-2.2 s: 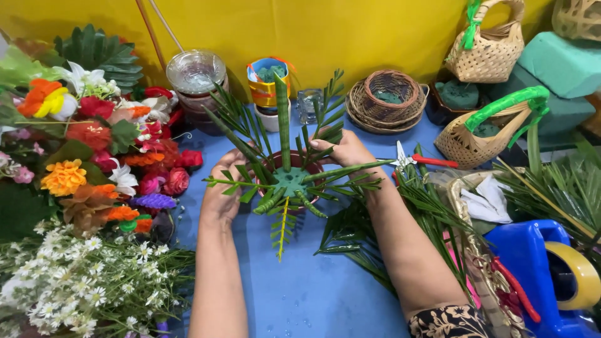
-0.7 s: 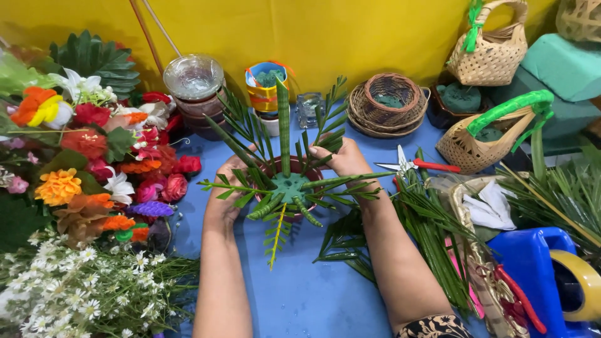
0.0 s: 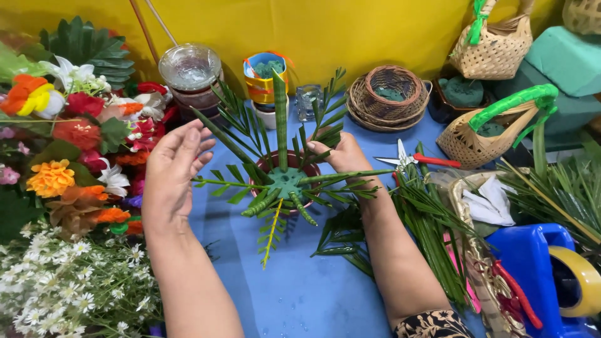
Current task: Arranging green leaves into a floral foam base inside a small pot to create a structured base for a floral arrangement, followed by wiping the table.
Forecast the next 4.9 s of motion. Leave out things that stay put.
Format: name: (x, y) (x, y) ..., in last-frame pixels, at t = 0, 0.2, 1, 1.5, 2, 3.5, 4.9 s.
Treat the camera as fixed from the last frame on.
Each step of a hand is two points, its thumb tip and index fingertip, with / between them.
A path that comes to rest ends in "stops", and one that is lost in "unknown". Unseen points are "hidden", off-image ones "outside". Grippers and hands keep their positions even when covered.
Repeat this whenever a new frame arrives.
long rolled green leaf spike: (228, 144) (229, 143) (219, 155) (221, 151) stops
left hand: (195, 131)/(199, 123) (226, 128)/(218, 118) (208, 142)/(206, 143) (209, 140)/(204, 140) (187, 146)/(194, 144) (238, 186)/(236, 182) (266, 202)/(258, 171)
right hand: (307, 142)/(308, 141) (307, 142)/(307, 141) (305, 142)/(307, 144) (308, 140)/(308, 137) (407, 92)/(393, 84) (336, 246)/(333, 242) (341, 228)/(339, 207)

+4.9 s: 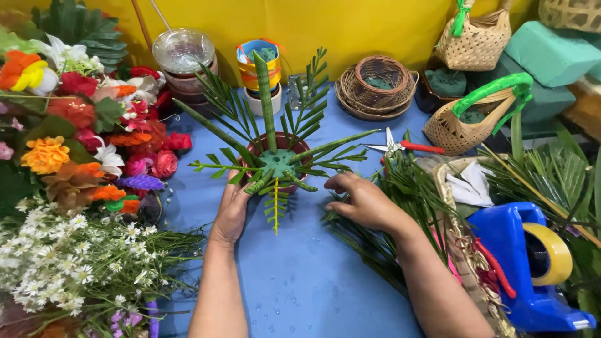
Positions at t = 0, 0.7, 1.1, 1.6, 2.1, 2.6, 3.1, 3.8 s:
bunch of cut palm leaves: (404, 203) (404, 197) (398, 209) (389, 219) (390, 214) (393, 213) (395, 214) (402, 212)
right hand: (330, 207)/(328, 188) (344, 211)/(342, 183) (349, 246)/(344, 216) (380, 165)/(377, 155) (379, 156)/(373, 154) (382, 139)/(378, 134) (413, 166)/(412, 158) (482, 179)/(482, 180)

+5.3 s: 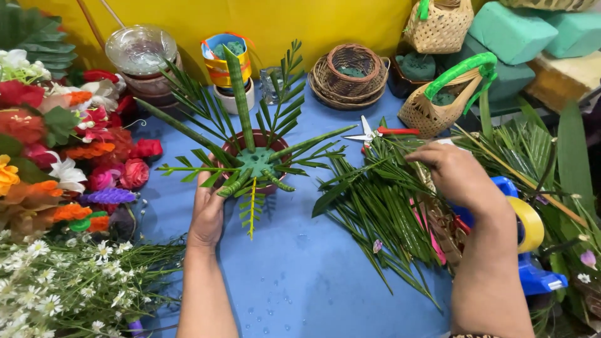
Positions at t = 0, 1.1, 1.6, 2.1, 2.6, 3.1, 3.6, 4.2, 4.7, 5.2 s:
white wiping cloth: (441, 145) (441, 145) (441, 145) (443, 151) (473, 121) hidden (398, 220) (426, 265) (366, 251) (357, 243)
left hand: (227, 182)/(217, 156) (225, 183)/(217, 158) (228, 184)/(214, 155) (184, 174)/(175, 153) (101, 196)/(45, 183) (368, 225)/(355, 174) (342, 213)/(329, 186) (333, 253)/(311, 239) (334, 253)/(336, 250) (301, 260)/(303, 255)
right hand: (443, 172)/(406, 159) (439, 206)/(444, 204) (439, 160)/(436, 153) (439, 158)/(455, 170) (475, 135)/(477, 130) (405, 177)/(410, 156) (392, 184)/(383, 171) (389, 198)/(393, 182) (369, 238)/(363, 218) (373, 220)/(374, 212)

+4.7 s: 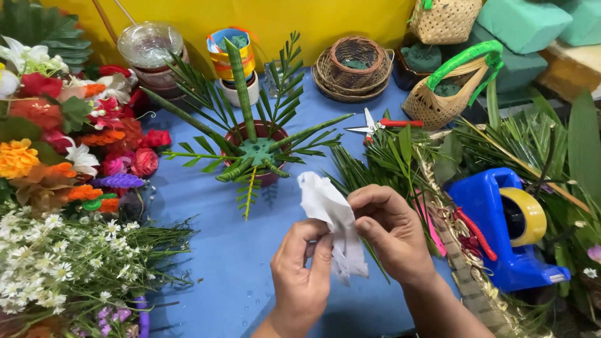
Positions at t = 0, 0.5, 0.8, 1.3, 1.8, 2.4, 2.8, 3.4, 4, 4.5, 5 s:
white wiping cloth: (333, 221) (333, 219) (334, 211) (309, 227) (280, 217) (317, 216) (270, 243) outside (348, 197) (234, 225) (202, 278)
left hand: (327, 239)/(329, 236) (297, 246)/(299, 241) (321, 270)/(315, 244) (298, 260)/(288, 231) (260, 241)/(277, 220) (240, 309)/(253, 256) (197, 297)/(206, 258) (183, 303)/(190, 260) (176, 291)/(182, 256) (146, 280)/(147, 249) (160, 253)/(151, 231)
right hand: (360, 223)/(355, 205) (369, 209)/(370, 201) (360, 225)/(362, 214) (329, 302)/(304, 238) (287, 304)/(271, 252) (323, 248)/(318, 218) (260, 319)/(264, 248) outside (331, 232)/(347, 202) (230, 285)/(231, 236) (210, 333)/(194, 294)

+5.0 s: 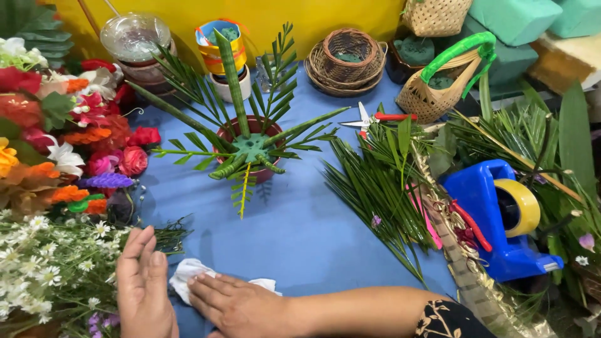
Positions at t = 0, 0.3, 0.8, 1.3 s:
white wiping cloth: (199, 280) (244, 261) (282, 238) (287, 221)
left hand: (155, 256)/(144, 233) (151, 254)/(138, 233) (230, 245)/(230, 222) (252, 244)/(276, 223)
right hand: (209, 335)/(191, 296) (262, 306)/(248, 268) (310, 250)/(294, 248) (311, 242)/(294, 227)

